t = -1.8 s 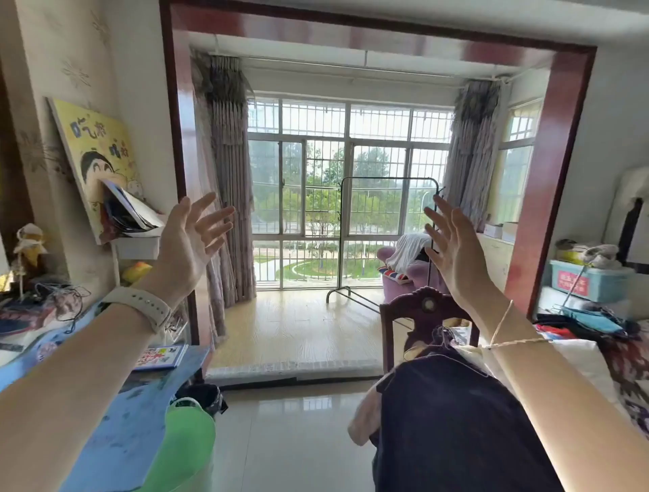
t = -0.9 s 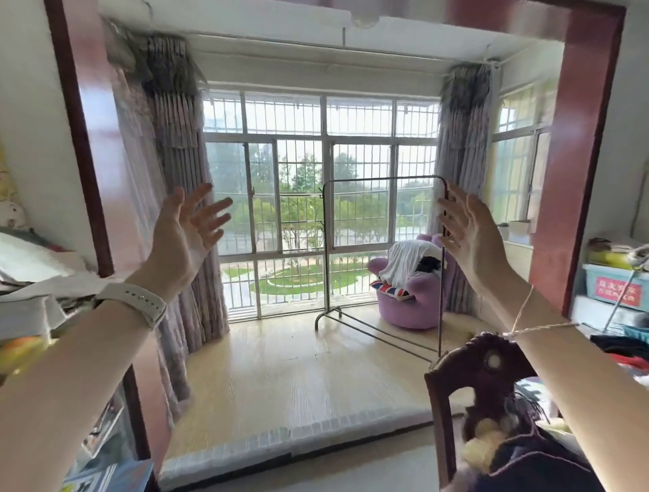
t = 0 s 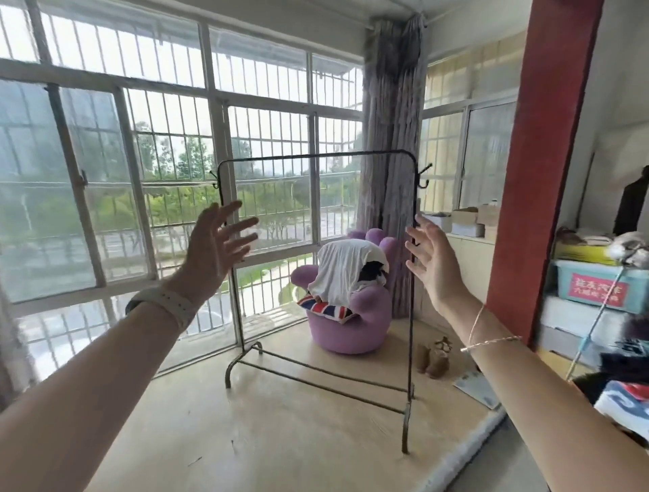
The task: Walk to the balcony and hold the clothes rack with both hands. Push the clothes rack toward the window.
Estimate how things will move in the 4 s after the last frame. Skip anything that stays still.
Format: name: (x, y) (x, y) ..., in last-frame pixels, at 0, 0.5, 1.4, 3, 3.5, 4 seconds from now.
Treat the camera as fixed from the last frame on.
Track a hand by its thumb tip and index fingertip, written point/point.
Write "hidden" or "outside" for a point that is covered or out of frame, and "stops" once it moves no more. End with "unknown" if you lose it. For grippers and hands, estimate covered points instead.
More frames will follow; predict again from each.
black metal clothes rack: (309, 155) (309, 155) (309, 155) (271, 153) (218, 160) (174, 157)
left hand: (223, 203)/(246, 206) (279, 165)/(291, 165) (349, 139)/(353, 139) (320, 149)/(311, 152) unknown
right hand: (427, 222)/(414, 213) (373, 191)/(374, 192) (404, 193)/(417, 196) (375, 202)/(371, 212) (338, 203)/(335, 211) (291, 201)/(291, 208)

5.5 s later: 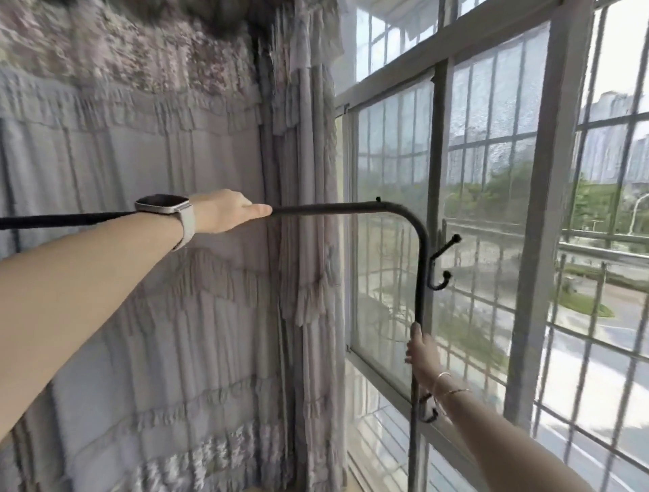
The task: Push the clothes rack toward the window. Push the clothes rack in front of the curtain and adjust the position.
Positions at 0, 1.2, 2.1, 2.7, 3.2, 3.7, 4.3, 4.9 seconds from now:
black metal clothes rack: (107, 218) (164, 217) (149, 217) (149, 218) (131, 220) (120, 218) (81, 222) (89, 217)
left hand: (270, 207)/(237, 228) (257, 210)/(240, 220) (234, 210)/(224, 216) (130, 217)/(132, 218) (4, 233)/outside outside (127, 219)/(118, 222) (132, 214)/(126, 214)
right hand: (413, 323)/(404, 339) (337, 267)/(335, 278) (316, 251)/(321, 263) (243, 212)/(252, 216) (243, 213)/(266, 213) (252, 211)/(259, 209) (200, 215)/(211, 216) (197, 210)/(205, 210)

